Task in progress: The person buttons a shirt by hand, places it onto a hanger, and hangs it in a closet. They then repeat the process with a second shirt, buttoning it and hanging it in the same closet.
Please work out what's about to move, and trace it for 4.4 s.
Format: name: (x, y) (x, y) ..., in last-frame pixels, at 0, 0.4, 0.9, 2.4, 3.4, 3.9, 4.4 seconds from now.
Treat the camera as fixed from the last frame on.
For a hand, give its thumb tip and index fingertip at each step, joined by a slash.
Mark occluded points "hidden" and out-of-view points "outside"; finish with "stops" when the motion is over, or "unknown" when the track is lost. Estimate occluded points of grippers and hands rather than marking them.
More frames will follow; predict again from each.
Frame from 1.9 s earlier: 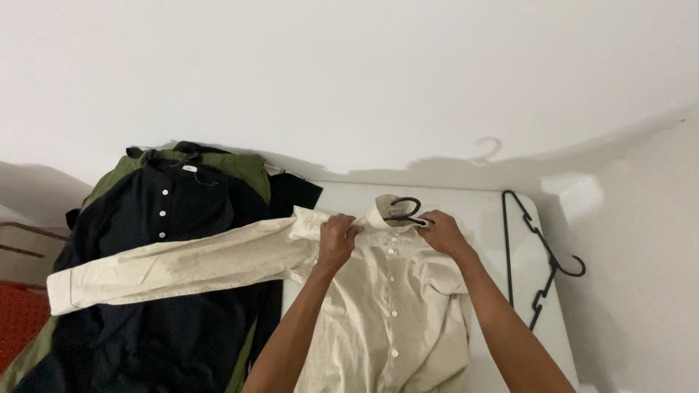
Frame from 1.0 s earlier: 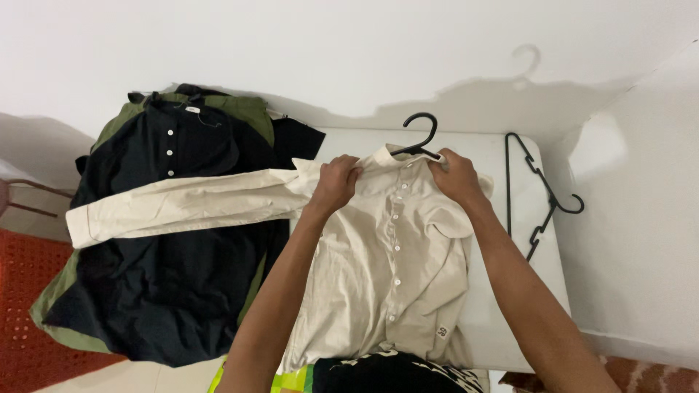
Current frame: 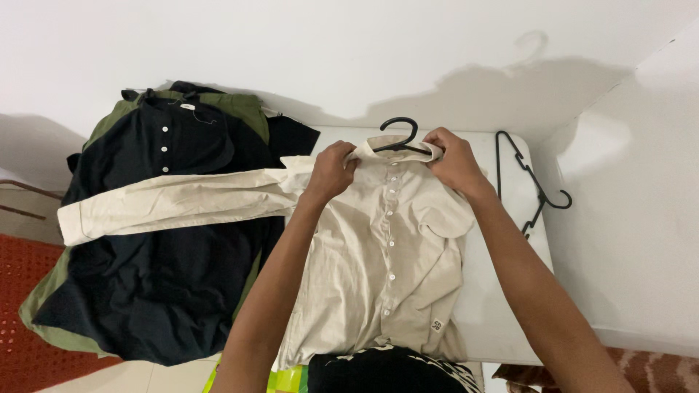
cream button-up shirt: (380, 249) (381, 247) (382, 250) (380, 261) (375, 280) (440, 291) (534, 280)
black plastic hanger: (398, 147) (393, 142) (405, 140) (424, 124) (472, 172) (574, 179) hidden
left hand: (356, 160)/(355, 150) (351, 153)/(353, 142) (359, 155)/(364, 140) (371, 155)/(362, 151) (368, 176)/(369, 164) (382, 191)/(371, 167) (390, 153)/(390, 145)
right hand: (422, 162)/(425, 144) (419, 168)/(428, 144) (410, 148)/(409, 132) (418, 134)/(423, 123) (475, 188)/(479, 179) (578, 196)/(581, 181) unknown

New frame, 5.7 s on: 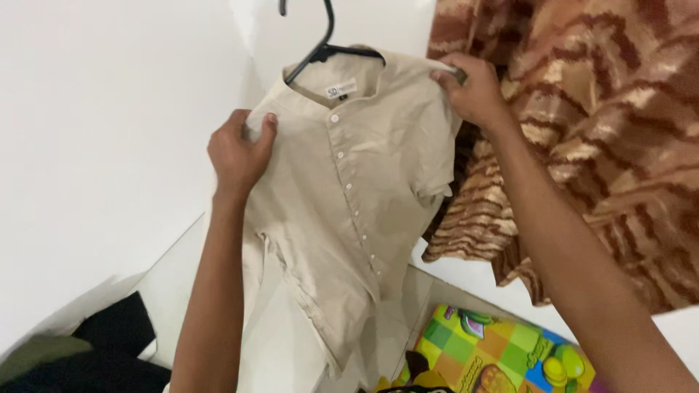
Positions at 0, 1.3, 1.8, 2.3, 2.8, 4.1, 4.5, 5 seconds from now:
cream button-up shirt: (347, 180) (637, 266) outside outside outside outside outside outside
black plastic hanger: (323, 52) outside outside outside outside outside outside outside
left hand: (272, 118)/(255, 122) (612, 148)/(592, 128) outside outside outside outside outside outside
right hand: (433, 74)/(435, 70) outside outside outside outside outside outside outside

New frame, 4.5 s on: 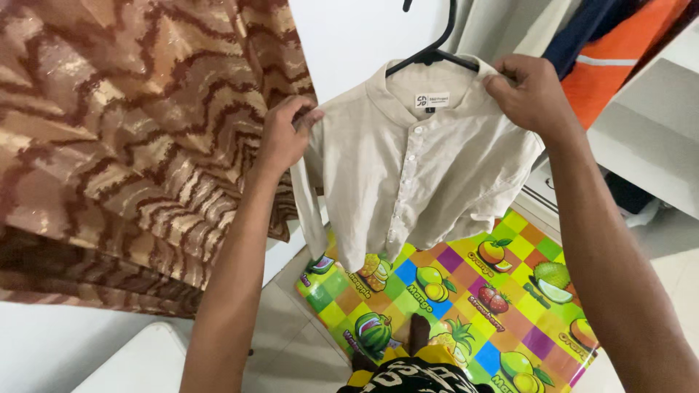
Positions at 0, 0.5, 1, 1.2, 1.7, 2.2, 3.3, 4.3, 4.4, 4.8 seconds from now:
cream button-up shirt: (415, 169) (471, 158) (531, 132) (532, 124) (508, 84) (523, 63) (526, 11) outside outside (533, 4)
black plastic hanger: (429, 56) (510, 65) (571, 46) (560, 55) (536, 23) outside outside outside outside outside
left hand: (320, 111)/(316, 108) (406, 80)/(407, 77) (468, 62)/(468, 62) (469, 65)/(468, 65) (460, 25)/(460, 27) (492, 23)/(497, 1) outside outside outside outside
right hand: (490, 78)/(490, 78) (562, 90)/(569, 96) (620, 66)/(614, 66) (608, 65)/(605, 67) (569, 35)/(562, 39) (581, 8)/(573, 8) outside outside outside outside

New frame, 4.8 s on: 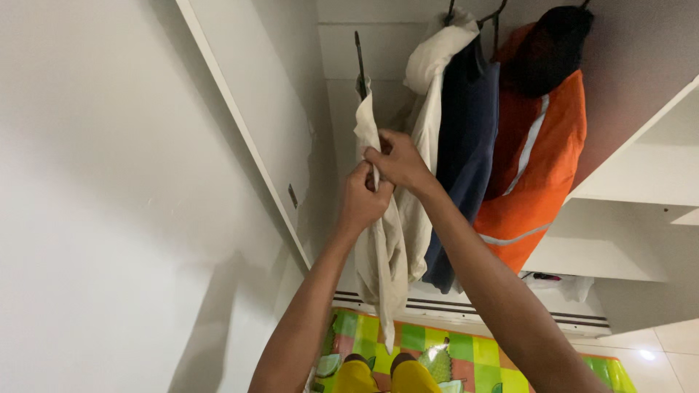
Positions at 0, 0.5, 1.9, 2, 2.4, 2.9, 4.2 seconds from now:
cream button-up shirt: (381, 224) (378, 183) (368, 169) (365, 169) (366, 172) (371, 171) hidden
black plastic hanger: (363, 87) (396, 25) (386, 24) (386, 24) (386, 24) (386, 24) hidden
left hand: (388, 180)/(380, 176) (396, 137)/(396, 123) (369, 200)/(364, 199) (370, 207)/(365, 205) (366, 229)/(363, 216) (367, 284)/(365, 271) outside
right hand: (366, 150)/(372, 149) (389, 81)/(385, 80) (367, 164)/(371, 169) (367, 175)/(372, 177) (370, 221)/(368, 221) (366, 274)/(366, 274) outside

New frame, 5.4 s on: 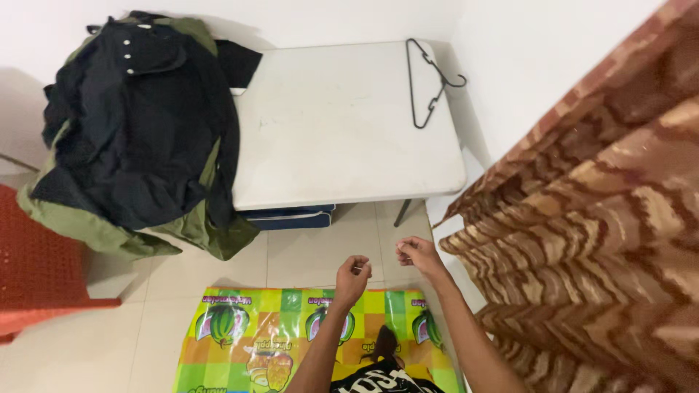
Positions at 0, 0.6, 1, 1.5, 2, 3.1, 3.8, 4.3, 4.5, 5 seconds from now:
black long-sleeve shirt: (140, 126) (140, 126) (140, 126) (140, 126) (142, 115) (157, 104) (234, 92) (292, 66) (316, 73) (330, 89)
left hand: (368, 264)/(367, 260) (286, 206)/(290, 207) (246, 178)/(247, 175) (224, 155)/(222, 144) (202, 139)/(199, 136) (257, 110)/(253, 110) (328, 92)/(322, 85) (368, 66)/(364, 62) (329, 49)/(330, 48) (291, 66)/(279, 60)
right hand: (400, 245)/(398, 247) (304, 182)/(302, 187) (269, 162)/(268, 165) (262, 124)/(261, 126) (241, 100)/(249, 90) (251, 79)/(259, 82) (327, 53)/(331, 54) (374, 22)/(379, 22) (399, 24)/(402, 24) (377, 48)/(388, 40)

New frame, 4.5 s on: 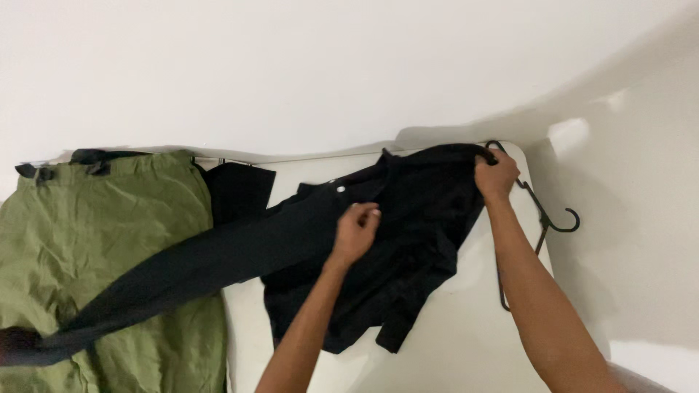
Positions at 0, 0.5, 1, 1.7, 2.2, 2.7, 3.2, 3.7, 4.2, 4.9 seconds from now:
black long-sleeve shirt: (355, 251) (372, 249) (376, 229) (371, 245) (392, 280) (389, 293) (388, 296) (386, 302) (395, 311) (393, 311)
left hand: (374, 213)/(374, 206) (313, 195)/(295, 184) (354, 177)/(343, 154) (342, 302)/(329, 282) (343, 360)/(334, 337) outside/(323, 381) outside/(314, 371) (305, 381)/(300, 373) outside/(301, 391) outside
right hand: (477, 158)/(481, 152) (437, 171)/(452, 154) (464, 154)/(490, 136) (374, 295)/(390, 260) (415, 339)/(444, 305) (437, 372)/(455, 350) (441, 381)/(458, 354) (479, 376)/(488, 370) (499, 386)/(506, 378) (502, 378)/(506, 370)

